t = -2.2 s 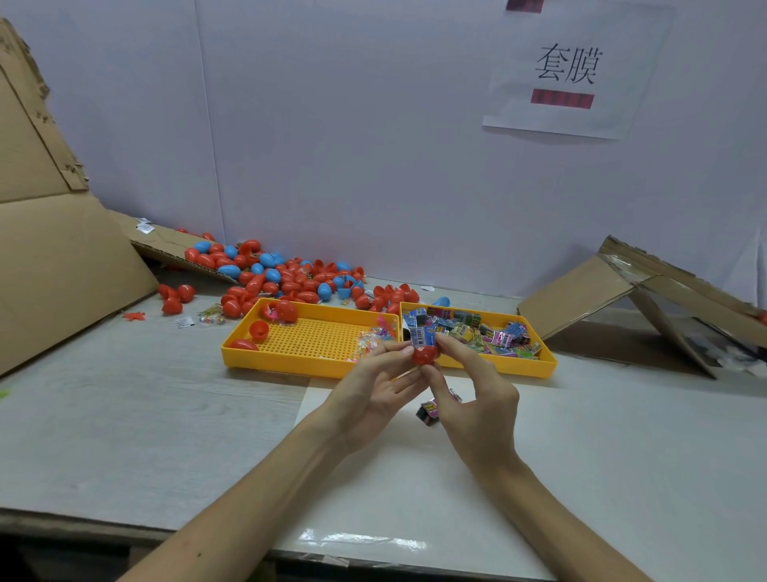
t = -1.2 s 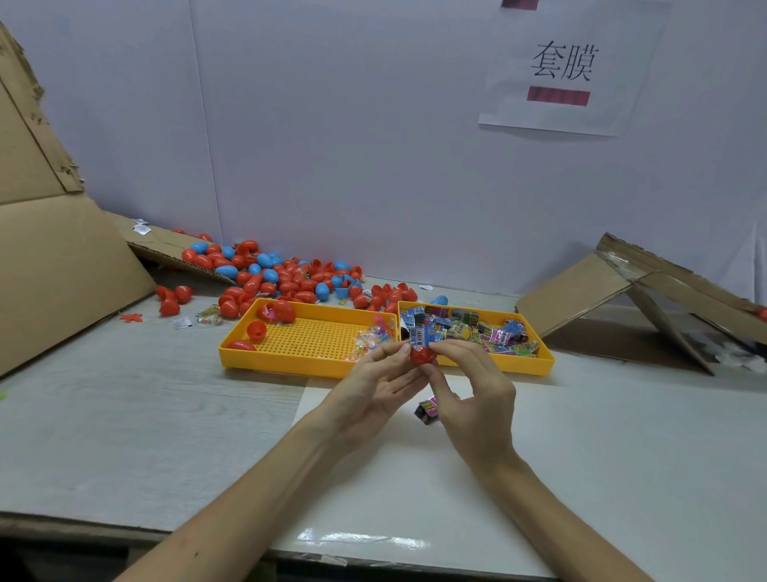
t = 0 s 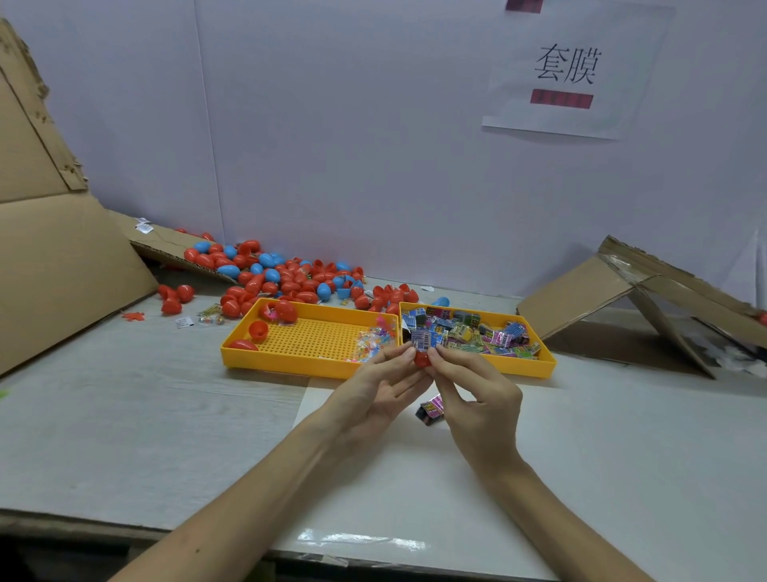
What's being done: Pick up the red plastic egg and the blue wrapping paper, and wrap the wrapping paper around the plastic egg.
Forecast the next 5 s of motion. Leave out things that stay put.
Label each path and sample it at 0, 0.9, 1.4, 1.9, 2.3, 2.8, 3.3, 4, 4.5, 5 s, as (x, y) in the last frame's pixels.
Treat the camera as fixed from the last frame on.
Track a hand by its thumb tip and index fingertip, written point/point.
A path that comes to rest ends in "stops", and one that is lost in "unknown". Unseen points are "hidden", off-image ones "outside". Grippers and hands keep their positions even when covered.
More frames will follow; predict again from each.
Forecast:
red plastic egg: (423, 356) (428, 353) (427, 353) (426, 354) (425, 349) (418, 351) (423, 350) (425, 363) (425, 371) (428, 375)
blue wrapping sleeve: (423, 341) (427, 339) (424, 338) (424, 340) (425, 344) (424, 350) (432, 345) (424, 356) (425, 365) (427, 368)
left hand: (419, 353)/(420, 344) (422, 344)/(441, 345) (419, 347)/(443, 351) (420, 340)/(443, 347) (430, 348)/(447, 348) (430, 361)/(426, 337) (421, 347)/(425, 334) (436, 374)/(431, 338) (435, 380)/(437, 349) (434, 382)/(434, 356)
right hand: (437, 366)/(435, 349) (431, 369)/(439, 340) (431, 366)/(439, 335) (427, 366)/(437, 337) (435, 363)/(438, 337) (434, 360)/(433, 332) (442, 355)/(445, 340) (438, 369)/(440, 371) (439, 376)/(441, 377) (443, 379)/(444, 381)

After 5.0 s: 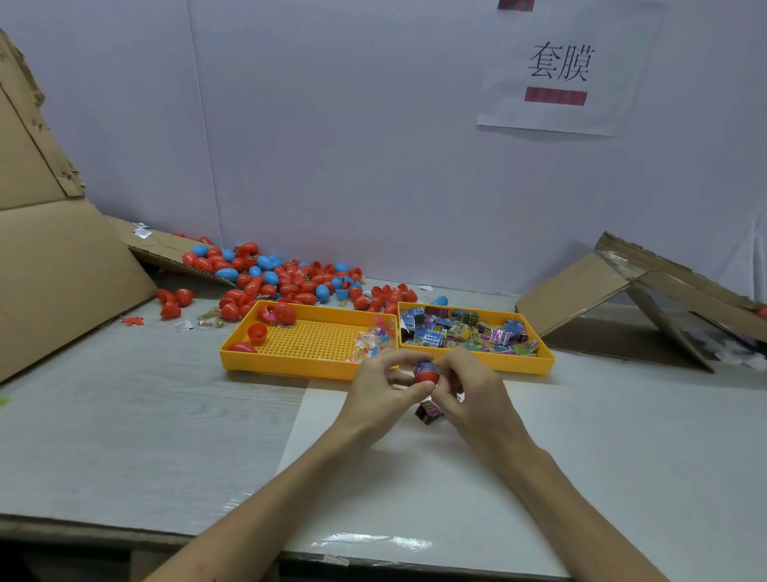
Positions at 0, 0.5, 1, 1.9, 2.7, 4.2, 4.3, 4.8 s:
red plastic egg: (427, 374) (412, 359) (423, 364) (429, 371) (419, 363) (426, 354) stops
blue wrapping sleeve: (425, 367) (411, 353) (423, 358) (429, 365) (419, 359) (424, 346) stops
left hand: (433, 381)/(432, 355) (423, 370)/(417, 334) (428, 372)/(427, 336) (436, 375)/(434, 349) (426, 369)/(427, 338) (429, 360)/(431, 331) stops
right hand: (441, 378)/(443, 379) (435, 370)/(434, 372) (439, 376)/(437, 370) (448, 387)/(445, 379) (434, 380)/(432, 372) (429, 366)/(433, 337) (430, 365)/(434, 334) (434, 365)/(438, 344)

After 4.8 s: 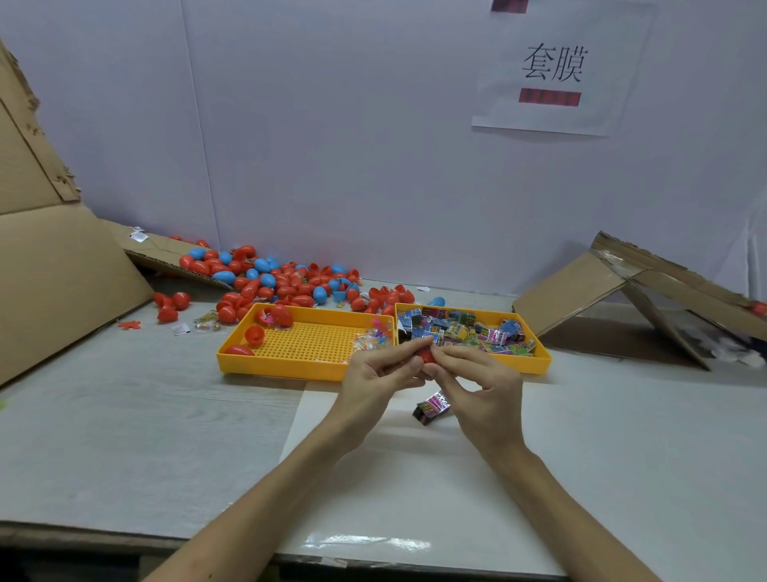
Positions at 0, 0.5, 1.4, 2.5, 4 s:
blue wrapping sleeve: (421, 347) (420, 347) (421, 356) (434, 364) hidden
left hand: (422, 356)/(429, 332) (416, 348)/(420, 331) (434, 369)/(421, 342) (415, 361)/(418, 358) (417, 407)/(421, 380)
right hand: (430, 366)/(434, 345) (431, 362)/(432, 346) (442, 362)/(439, 360) (433, 368)/(440, 352) (448, 380)/(452, 390)

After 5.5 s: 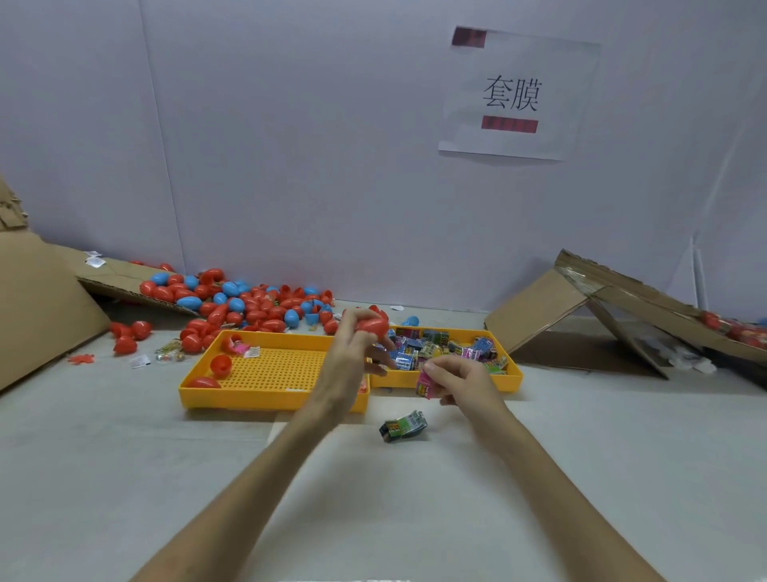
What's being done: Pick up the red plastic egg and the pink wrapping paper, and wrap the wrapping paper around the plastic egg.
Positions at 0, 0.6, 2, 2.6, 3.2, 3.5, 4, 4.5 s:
red plastic egg: (373, 328) (365, 356) (358, 363) (369, 360) (379, 355) (382, 359) (385, 365) (384, 367)
pink wrapping sleeve: (428, 383) (399, 380) (391, 378) (404, 370) (409, 358) (408, 358) (407, 363) (405, 365)
left hand: (368, 335)/(382, 322) (398, 363)/(381, 338) (388, 364)/(378, 349) (389, 355)/(388, 345) (376, 337)/(383, 341) (381, 341)/(387, 343) (398, 357)/(402, 354) (403, 361)/(399, 352)
right hand: (424, 364)/(419, 367) (400, 372)/(402, 356) (392, 375)/(392, 364) (404, 361)/(406, 341) (417, 359)/(415, 333) (416, 360)/(414, 335) (416, 363)/(417, 341) (413, 361)/(414, 348)

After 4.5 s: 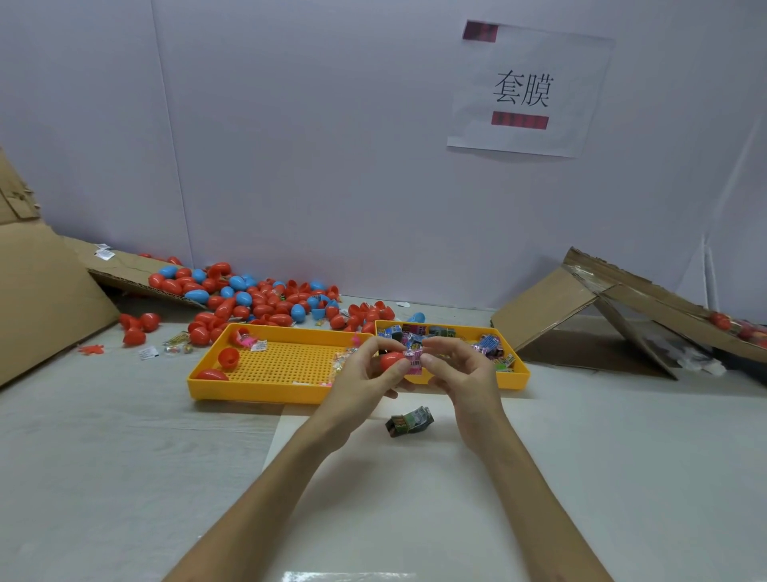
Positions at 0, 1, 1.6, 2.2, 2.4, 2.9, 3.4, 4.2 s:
red plastic egg: (393, 361) (393, 358) (392, 360) (392, 362) (396, 360) (403, 365) (403, 350) (400, 352)
pink wrapping sleeve: (412, 360) (408, 358) (407, 358) (406, 359) (405, 360) (411, 360) (403, 337) (400, 336)
left hand: (411, 356)/(407, 347) (410, 360)/(407, 338) (410, 362)/(404, 337) (409, 369)/(402, 347) (405, 361)/(405, 343) (409, 363)/(410, 348) (395, 348)/(399, 338) (392, 341)/(402, 339)
right hand: (420, 356)/(422, 344) (412, 360)/(410, 352) (410, 362)/(407, 355) (408, 364)/(406, 357) (410, 362)/(407, 355) (411, 356)/(420, 337) (399, 359)/(412, 344) (401, 361)/(412, 333)

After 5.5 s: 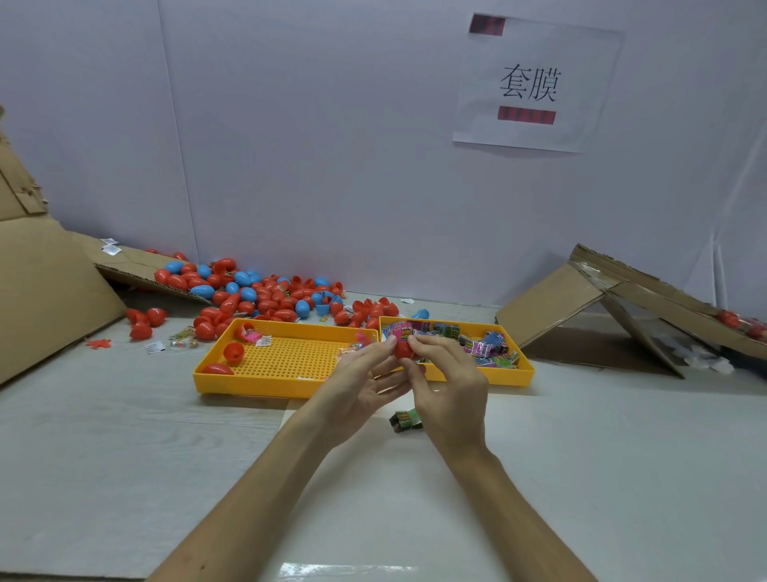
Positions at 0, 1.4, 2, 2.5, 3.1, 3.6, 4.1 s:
pink wrapping sleeve: (403, 332) (405, 332) (404, 331) (403, 335) (409, 346) (410, 343) (403, 342)
left hand: (400, 335)/(417, 339) (401, 333)/(418, 334) (399, 334)/(424, 337) (402, 333)/(427, 339) (414, 353)/(410, 326) (404, 347)/(394, 329) (395, 346)/(394, 341)
right hand: (408, 360)/(413, 339) (407, 359)/(415, 336) (405, 356)/(416, 327) (408, 356)/(415, 331) (426, 341)/(412, 339) (416, 353)/(413, 334) (413, 356)/(416, 335)

